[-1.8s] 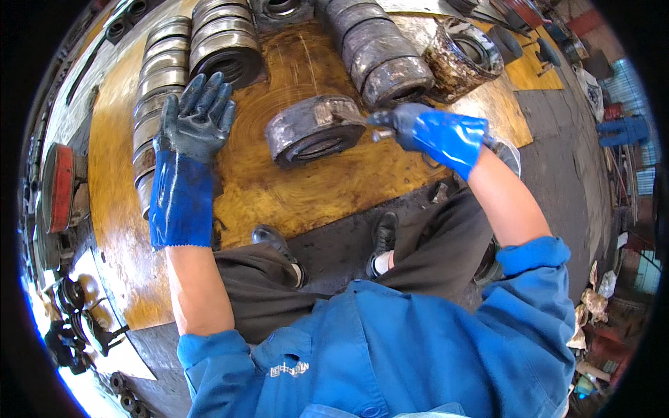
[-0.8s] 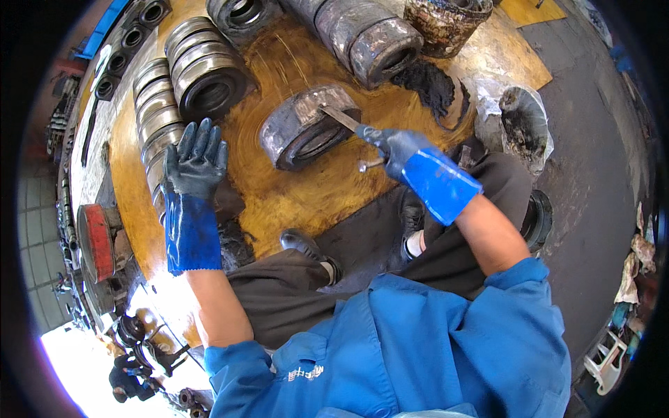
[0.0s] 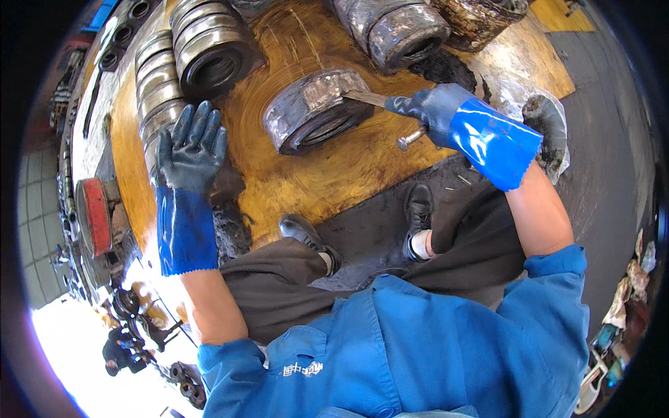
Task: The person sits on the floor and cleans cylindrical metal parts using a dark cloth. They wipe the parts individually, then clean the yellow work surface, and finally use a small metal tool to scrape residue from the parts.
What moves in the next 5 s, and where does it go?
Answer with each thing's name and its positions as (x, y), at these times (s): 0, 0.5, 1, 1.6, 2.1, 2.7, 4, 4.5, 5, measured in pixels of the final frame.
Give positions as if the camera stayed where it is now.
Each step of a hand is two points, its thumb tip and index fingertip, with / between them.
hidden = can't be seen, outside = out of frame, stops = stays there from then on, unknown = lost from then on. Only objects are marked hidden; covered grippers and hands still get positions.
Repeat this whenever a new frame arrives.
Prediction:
flat metal scraper with bolt handle: (385, 102) (386, 111) (375, 122) (362, 124) (354, 126) (352, 126) (318, 111) (329, 116) (320, 106)
left hand: (161, 130)/(191, 106) (349, 118)/(365, 132) (368, 101)/(384, 116) (349, 103)/(370, 116) (346, 105)/(363, 118) (316, 103)/(316, 115) (163, 142)/(179, 114) (154, 141)/(174, 109) (157, 139)/(178, 112)
right hand: (435, 119)/(392, 106) (400, 128)/(392, 114) (386, 146)/(381, 142) (371, 159)/(370, 143) (360, 162)/(358, 139) (394, 145)/(362, 129) (320, 112)/(323, 104) (318, 114)/(328, 106) (336, 113)/(337, 109)

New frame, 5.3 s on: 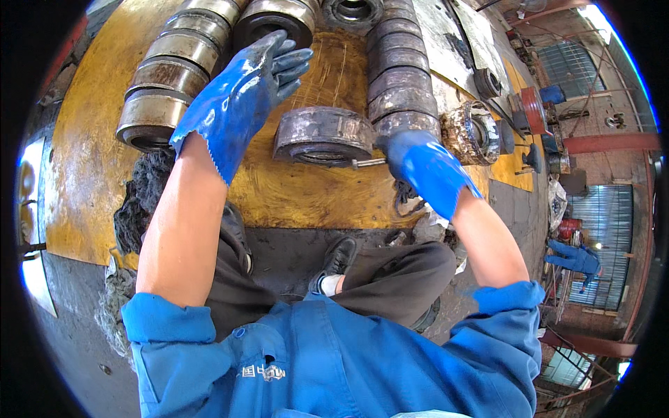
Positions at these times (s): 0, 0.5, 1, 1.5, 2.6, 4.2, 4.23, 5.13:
flat metal scraper with bolt handle: (380, 145) (375, 156) (371, 150) (370, 143) (379, 140) (359, 149) (360, 148) (370, 152)
left hand: (273, 38)/(296, 40) (284, 34)/(301, 38) (287, 33)/(304, 41) (283, 35)/(299, 42) (286, 37)/(303, 46) (272, 32)/(294, 38) stops
right hand: (395, 157)/(388, 150) (396, 167)/(378, 154) (392, 159)/(373, 153) (392, 161)/(377, 152) (392, 156)/(381, 149) (375, 153)/(363, 140) (377, 154)/(366, 140) (387, 169)/(375, 162)

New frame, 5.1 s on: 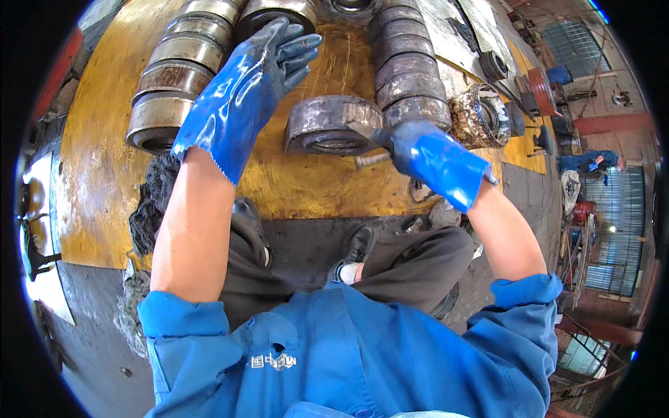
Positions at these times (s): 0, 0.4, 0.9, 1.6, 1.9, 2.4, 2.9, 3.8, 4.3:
flat metal scraper with bolt handle: (378, 137) (374, 136) (368, 128) (361, 133) (365, 131) (355, 132) (349, 130) (355, 126) (354, 121)
left hand: (274, 30)/(297, 31) (261, 34)/(286, 34) (257, 36)/(283, 37) unknown
right hand: (396, 152)/(384, 146) (387, 149)/(378, 143) (385, 137)/(371, 130) (374, 140)/(374, 137) (374, 136)/(377, 137) (349, 128)/(363, 137) (370, 144)/(363, 140) (367, 137)/(365, 137) (367, 130)/(365, 128)

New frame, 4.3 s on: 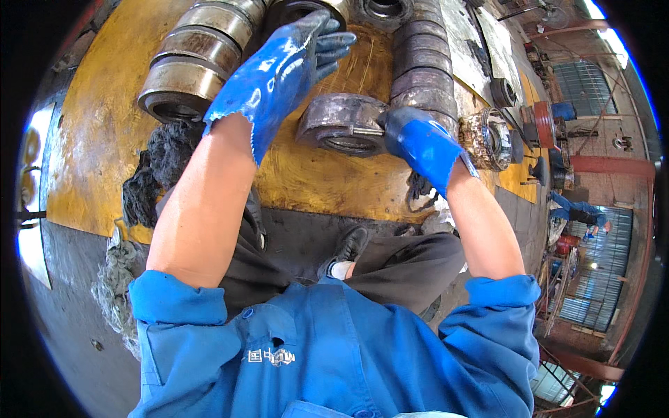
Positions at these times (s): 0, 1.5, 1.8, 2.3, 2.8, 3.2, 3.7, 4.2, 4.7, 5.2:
flat metal scraper with bolt handle: (383, 121) (338, 137) (342, 134) (345, 135) (378, 139) (377, 136) (376, 140) (376, 138) (385, 133) (374, 132)
left hand: (317, 22)/(339, 26) (347, 126)/(354, 141) (349, 124)/(357, 144) (350, 124)/(356, 142) (384, 137)/(385, 154) (388, 139)/(387, 158) (383, 140)/(384, 157) (384, 130)/(385, 144) (395, 130)/(393, 141) (380, 121)/(385, 139)
right hand: (394, 133)/(391, 130) (356, 172)/(353, 147) (361, 173)/(356, 150) (367, 173)/(362, 156) (381, 178)/(385, 162) (363, 184)/(367, 170) (368, 183)/(376, 162) (381, 158)/(379, 147) (381, 158)/(373, 154) (374, 155)/(373, 146)

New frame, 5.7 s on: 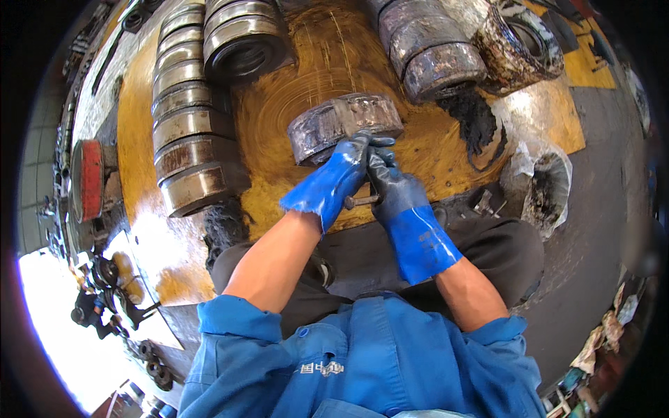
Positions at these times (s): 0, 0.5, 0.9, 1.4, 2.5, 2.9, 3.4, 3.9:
flat metal scraper with bolt handle: (358, 141) (372, 137) (385, 140) (391, 130) (370, 134) (365, 137) (375, 149) (390, 128)
left hand: (366, 129)/(389, 141) (382, 129)/(399, 141) (396, 134)/(406, 141) (403, 128)/(412, 139) (377, 128)/(388, 135) (378, 129)/(391, 136) (385, 132)/(403, 143) (396, 111)/(409, 117)
right hand: (380, 189)/(369, 159) (388, 182)/(385, 155) (384, 170)/(386, 159) (384, 160)/(384, 148) (382, 166)/(378, 142) (378, 173)/(374, 147) (396, 183)/(388, 170) (422, 161)/(409, 147)

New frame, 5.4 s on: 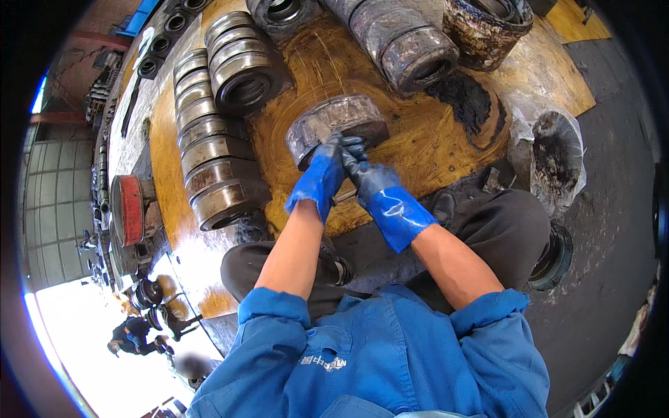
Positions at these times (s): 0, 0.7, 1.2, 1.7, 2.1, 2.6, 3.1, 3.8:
flat metal scraper with bolt handle: (337, 148) (362, 151) (340, 177) (344, 165) (336, 162) (326, 164) (311, 171) (296, 183)
left hand: (336, 130)/(357, 139) (369, 143)/(381, 156) (344, 163)/(360, 166) (348, 152)/(361, 153) (349, 186)/(329, 162) (343, 181)/(335, 166) (325, 189)/(314, 168) (295, 203)/(294, 180)
right hand: (364, 182)/(344, 154) (380, 202)/(372, 186) (377, 206)/(360, 196) (363, 199)/(356, 182) (349, 176)/(348, 177) (326, 195)/(331, 183) (307, 190)/(302, 188) (336, 184)/(326, 158)

